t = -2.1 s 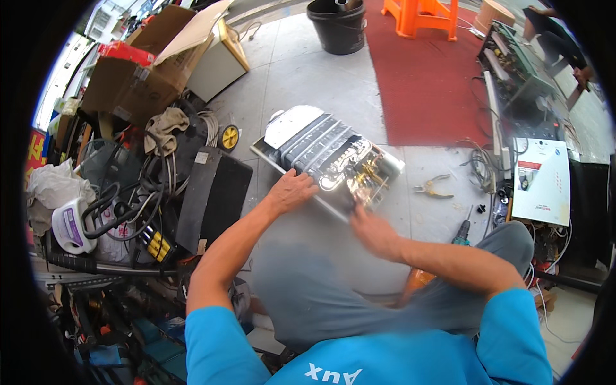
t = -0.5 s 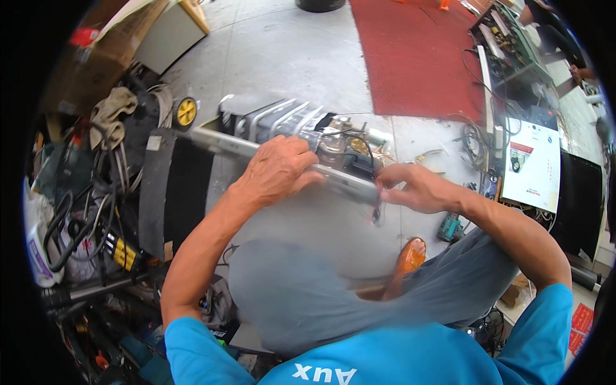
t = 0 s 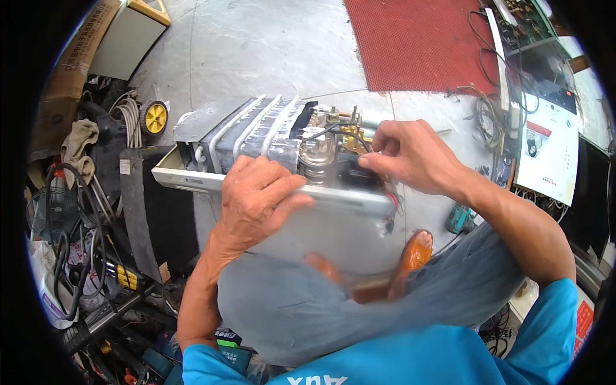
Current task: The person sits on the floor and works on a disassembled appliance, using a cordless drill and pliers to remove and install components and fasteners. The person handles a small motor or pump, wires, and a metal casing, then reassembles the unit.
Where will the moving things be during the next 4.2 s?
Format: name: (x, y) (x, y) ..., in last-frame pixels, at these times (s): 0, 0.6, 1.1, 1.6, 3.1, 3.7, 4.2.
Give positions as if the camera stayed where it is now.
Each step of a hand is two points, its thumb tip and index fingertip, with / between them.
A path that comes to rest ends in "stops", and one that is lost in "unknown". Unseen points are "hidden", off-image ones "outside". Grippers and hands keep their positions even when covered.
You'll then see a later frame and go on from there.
open gas water heater: (279, 159) (281, 144) (282, 145) (280, 143) (281, 164) (282, 153) (285, 149)
left hand: (307, 202)/(297, 185) (311, 182)/(301, 163) (308, 176)/(298, 162) (309, 171)/(300, 159) (303, 234)/(300, 227) (313, 215)/(306, 208) (300, 213)/(299, 211)
right hand: (370, 161)/(384, 161) (365, 135)/(379, 146) (364, 131)/(378, 144) (365, 126)/(382, 141) (361, 186)/(363, 185) (330, 190)/(331, 193) (329, 195)/(325, 191)

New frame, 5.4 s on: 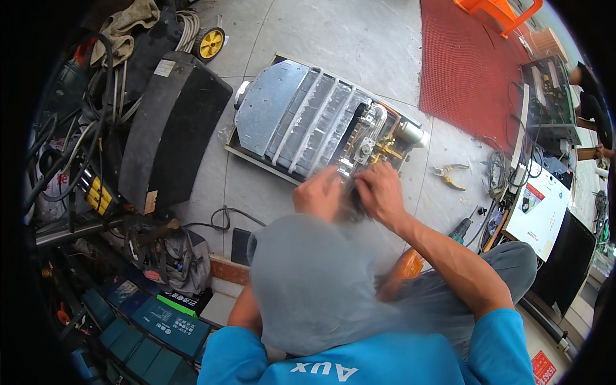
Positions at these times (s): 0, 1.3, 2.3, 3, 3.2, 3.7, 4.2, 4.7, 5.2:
left hand: (338, 179)/(334, 167) (341, 177)/(339, 167) (341, 176)/(338, 167) (337, 174)/(340, 162) (331, 179)/(332, 164) (344, 162)/(343, 158) (353, 184)/(352, 179) (349, 187)/(346, 184) (355, 195)/(363, 179)
right hand: (360, 181)/(359, 179) (358, 183)/(357, 182) (355, 183)/(358, 184) (353, 180)/(354, 180) (369, 145)/(375, 145) (347, 192)/(349, 177) (351, 201)/(359, 205) (363, 185)/(359, 184) (379, 155)/(383, 153)

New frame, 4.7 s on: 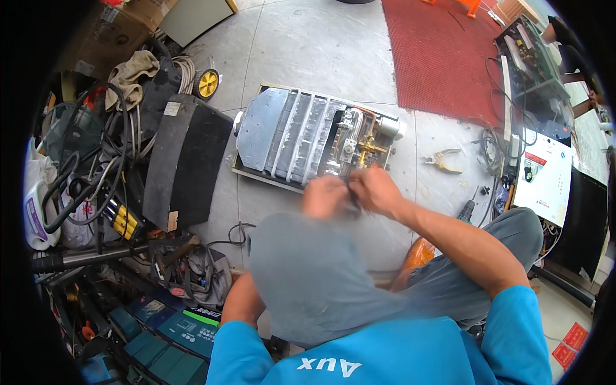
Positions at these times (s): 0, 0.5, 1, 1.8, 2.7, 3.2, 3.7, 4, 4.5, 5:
left hand: (345, 189)/(343, 187) (349, 193)/(354, 178) (350, 192)/(351, 174) (349, 199)/(348, 186) (330, 167)/(331, 162) stops
right hand: (355, 183)/(352, 184) (366, 154)/(369, 152) (355, 142)/(358, 134) (354, 170)/(354, 165) (353, 172)/(352, 170) stops

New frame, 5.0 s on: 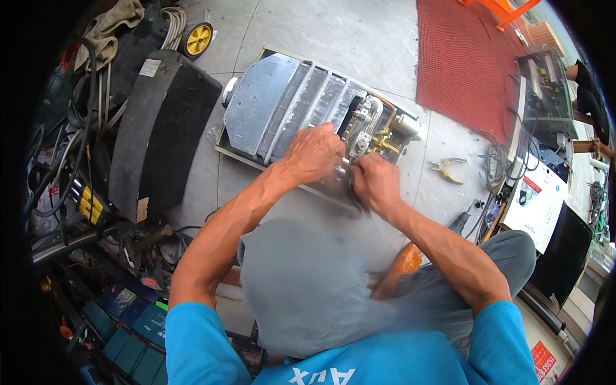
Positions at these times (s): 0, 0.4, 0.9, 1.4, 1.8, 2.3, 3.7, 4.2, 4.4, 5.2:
open gas water heater: (316, 120) (316, 120) (316, 120) (316, 120) (316, 120) (316, 120) (316, 120) (316, 120) (316, 120) (329, 101)
yellow-handled pliers: (446, 168) (446, 168) (446, 168) (446, 168) (446, 168) (446, 168) (453, 133) (391, 170) (391, 165) (387, 163)
left hand: (336, 155)/(336, 155) (336, 156)/(337, 154) (337, 155)/(337, 154) (338, 153)/(338, 153) (337, 153)/(340, 153) (339, 152)/(340, 150) (361, 158)/(359, 156) (365, 127)/(360, 124) (367, 127)/(363, 124) (366, 133)/(359, 131)
right hand: (355, 168)/(358, 167) (354, 168)/(357, 168) (357, 169)/(360, 171) (356, 167)/(359, 169) (356, 165)/(358, 167) (354, 172)/(356, 167) (444, 137)/(429, 143) (383, 162)/(385, 168) (382, 151)/(385, 161) (384, 170)/(386, 176)

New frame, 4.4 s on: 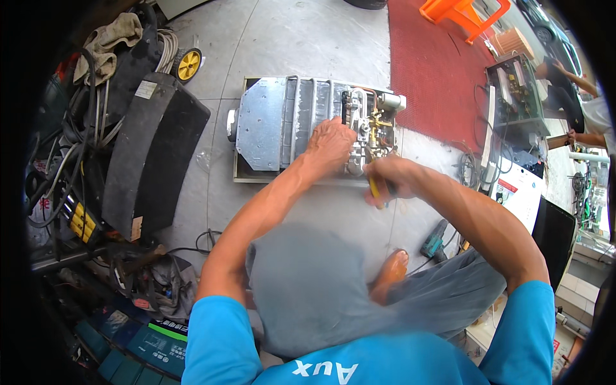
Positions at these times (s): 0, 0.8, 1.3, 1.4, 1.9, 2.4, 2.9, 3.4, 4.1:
right hand: (364, 167)/(366, 176) (367, 185)/(369, 190) (363, 186)/(363, 193) (360, 184)/(360, 192) (359, 179)/(358, 185) (359, 188)/(362, 199) stops

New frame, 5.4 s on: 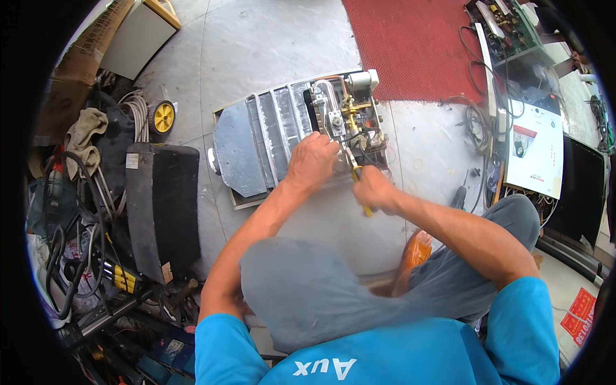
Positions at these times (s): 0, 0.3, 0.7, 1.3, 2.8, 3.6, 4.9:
open gas water heater: (296, 138) (294, 139) (294, 139) (299, 138) (292, 125) stops
yellow-handled pliers: (357, 176) (355, 178) (351, 179) (452, 149) stops
teal cordless drill: (458, 199) (458, 199) (458, 199) (458, 199) (456, 208) (530, 228) (402, 236)
left hand: (332, 157)/(333, 153) (333, 156)/(331, 156) (333, 156)/(331, 157) (346, 192)/(353, 176) (241, 150)/(236, 146) (392, 187)/(393, 185) (325, 226)/(329, 227)
right hand: (355, 185)/(361, 193) (355, 188)/(360, 194) (348, 187)/(355, 195) (450, 156)/(453, 159) (462, 227)/(468, 214) (507, 259)/(501, 232) (404, 271)/(401, 259)

